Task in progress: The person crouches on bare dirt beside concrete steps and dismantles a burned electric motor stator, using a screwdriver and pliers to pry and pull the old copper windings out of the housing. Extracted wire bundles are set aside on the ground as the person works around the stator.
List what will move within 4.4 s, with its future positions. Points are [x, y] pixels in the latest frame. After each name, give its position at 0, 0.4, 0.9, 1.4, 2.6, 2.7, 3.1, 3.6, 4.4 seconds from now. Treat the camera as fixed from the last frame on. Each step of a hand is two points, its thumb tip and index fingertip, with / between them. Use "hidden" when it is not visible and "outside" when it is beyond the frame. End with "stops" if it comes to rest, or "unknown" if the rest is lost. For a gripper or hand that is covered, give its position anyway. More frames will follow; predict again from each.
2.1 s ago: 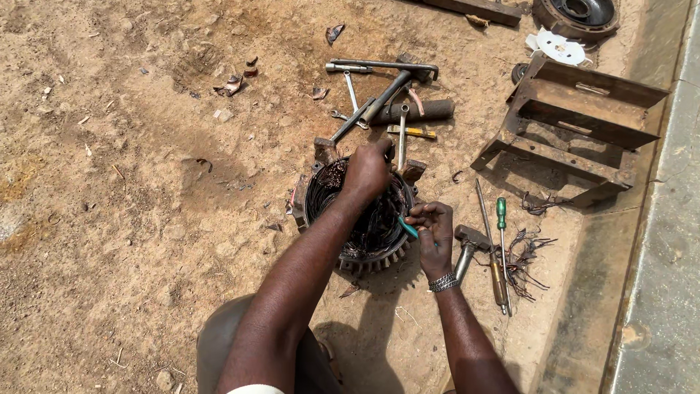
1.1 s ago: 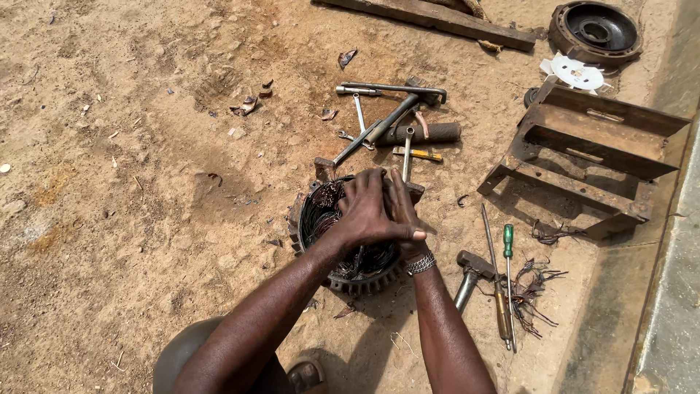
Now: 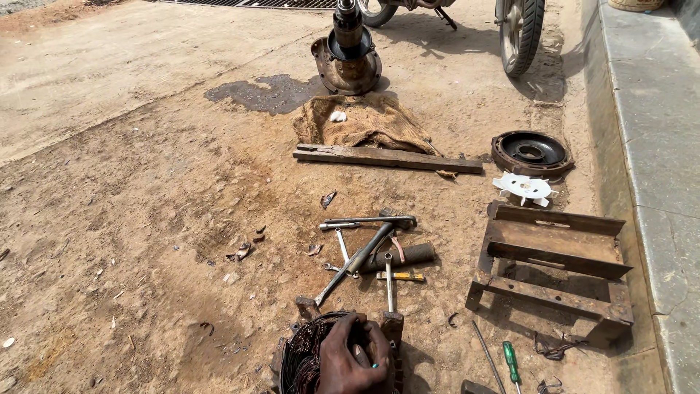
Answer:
teal-handled cutting pliers: [374, 364] [379, 364] [367, 356] [353, 348] [419, 349] [434, 348] [429, 368] [395, 366] [400, 339]
left hand: [381, 360]/[365, 320] [387, 376]/[363, 311] [378, 349]/[363, 318] [381, 359]/[358, 314] [355, 385]/[351, 369] [356, 388]/[353, 380] [344, 384]/[345, 366] outside/[348, 377] [390, 332]/[389, 324]
right hand: [354, 335]/[356, 314] [358, 338]/[357, 322] [354, 332]/[348, 324] [343, 338]/[350, 323] [470, 315]/[455, 326] [486, 316]/[472, 324] [474, 329]/[463, 338] [425, 322]/[413, 329] [396, 346]/[400, 334]

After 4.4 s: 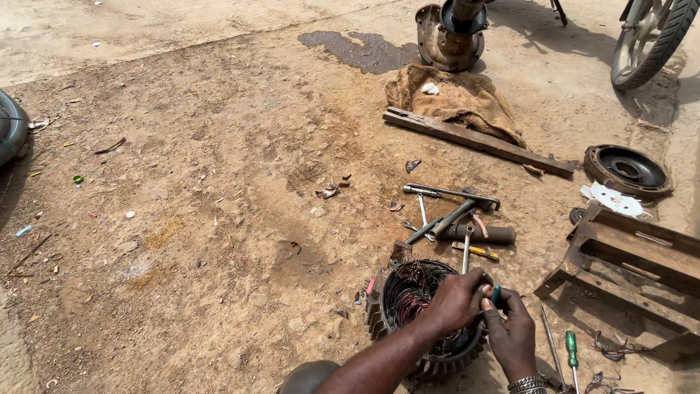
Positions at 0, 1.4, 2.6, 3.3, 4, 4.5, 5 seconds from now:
teal-handled cutting pliers: [493, 297] [474, 303] [474, 316] [478, 311] [513, 303] [499, 354] [501, 336]
left hand: [491, 287]/[488, 281] [462, 252]/[462, 248] [462, 275]/[466, 264] [459, 270]/[459, 265] [473, 280]/[465, 268] [447, 326]/[453, 288] [424, 380]/[415, 357]
right hand: [485, 303]/[487, 294] [507, 301]/[505, 302] [488, 327]/[486, 323] [464, 311]/[466, 304] [523, 287]/[517, 297] [475, 351]/[481, 351] [475, 329]/[485, 331]

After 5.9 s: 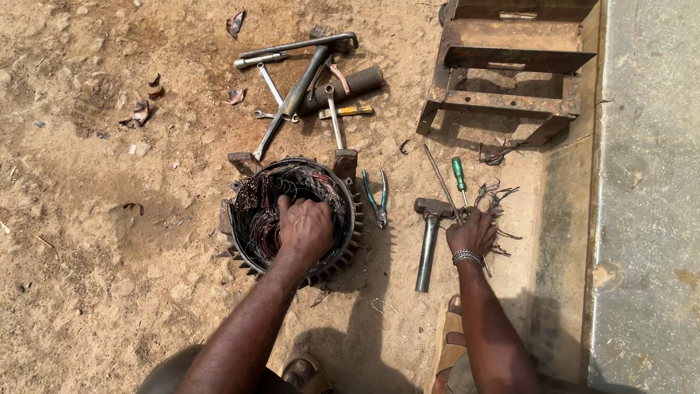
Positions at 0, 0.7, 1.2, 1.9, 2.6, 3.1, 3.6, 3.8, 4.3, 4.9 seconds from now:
green-handled screwdriver: [464, 197] [467, 162] [421, 259] [408, 253] [387, 259] [412, 294] [407, 305] [393, 287] [370, 260] [319, 280]
left hand: [315, 221]/[318, 221] [340, 240]/[328, 224] [340, 207]/[332, 195] [269, 188]/[226, 151] [281, 182]/[249, 181] [286, 185]/[255, 181] [288, 183]/[253, 179] [288, 185]/[253, 182] stops
right hand: [457, 227]/[470, 208] [468, 157]/[471, 147] [471, 201]/[466, 202] [453, 183]/[446, 200] [443, 201]/[435, 219] [450, 287]/[449, 288] [486, 351]/[433, 312] [437, 337]/[422, 319] [433, 311]/[413, 302] [368, 304]/[365, 306]

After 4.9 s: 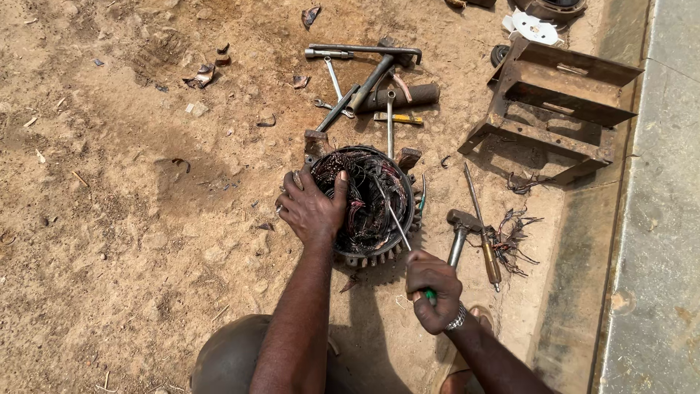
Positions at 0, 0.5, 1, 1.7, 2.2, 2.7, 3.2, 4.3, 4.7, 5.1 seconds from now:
green-handled screwdriver: [411, 254] [444, 249] [476, 238] [474, 238] [448, 239] [465, 210] [468, 227] [440, 200] [423, 216] [388, 249]
right hand: [415, 294]/[412, 295] [464, 271]/[456, 269] [523, 247]/[513, 243] [513, 262]/[499, 258] [461, 281]/[457, 276] [513, 223]/[502, 224] [518, 237]/[513, 229] [487, 194]/[475, 189] [426, 219]/[419, 218] [386, 284]/[385, 283]

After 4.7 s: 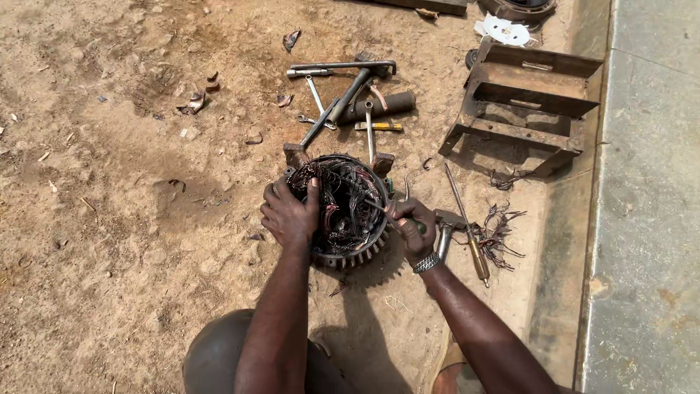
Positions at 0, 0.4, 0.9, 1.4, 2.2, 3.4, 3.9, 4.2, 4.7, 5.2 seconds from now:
teal-handled cutting pliers: [406, 190] [406, 190] [406, 190] [406, 190] [406, 190] [396, 201] [413, 175] [373, 171] [374, 194] [377, 182]
green-handled screwdriver: [396, 216] [367, 249] [441, 210] [433, 222] [400, 226] [433, 248] stops
left hand: [315, 187]/[280, 183] [316, 184]/[279, 182] [316, 185]/[283, 177] [320, 189]/[285, 181] [318, 192]/[283, 184] [314, 202]/[277, 190] [397, 154]/[375, 122] [357, 121]/[352, 111] [341, 150]/[345, 142] [387, 152]/[364, 141]
right hand: [402, 219]/[398, 219] [370, 284]/[370, 283] [430, 197]/[434, 207] [498, 233]/[478, 244] [417, 244]/[412, 259] [406, 211]/[407, 184] [418, 159]/[414, 152] [395, 180]/[396, 175] [394, 202]/[394, 197] [376, 187]/[377, 175]

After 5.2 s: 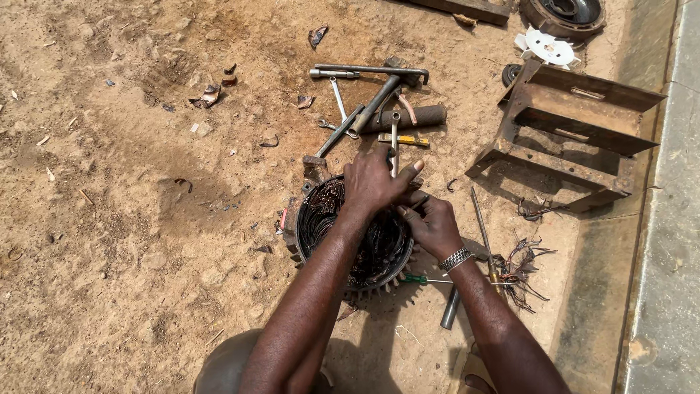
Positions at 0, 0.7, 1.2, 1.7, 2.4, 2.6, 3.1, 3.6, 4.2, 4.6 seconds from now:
teal-handled cutting pliers: [400, 204] [385, 177] [424, 183] [453, 188] [438, 224] stops
green-handled screwdriver: [443, 281] [443, 281] [443, 281] [443, 281] [434, 276] [451, 266] [459, 276] [400, 271] [526, 272] [496, 271]
left hand: [415, 172]/[389, 155] [407, 211]/[374, 163] [403, 193]/[388, 184] [358, 238]/[350, 214] [331, 297]/[333, 287] [354, 294]/[362, 251] [339, 261]/[331, 221] [346, 269]/[342, 227] [364, 283]/[365, 240] [362, 287]/[363, 243]
right hand: [399, 207]/[400, 195] [354, 207]/[362, 178] [368, 192]/[367, 198] [426, 184]/[433, 189] [403, 282]/[403, 259] [422, 262]/[422, 250] [465, 241]/[455, 252] [395, 287]/[408, 290] [596, 249]/[562, 273] [540, 240]/[522, 248]

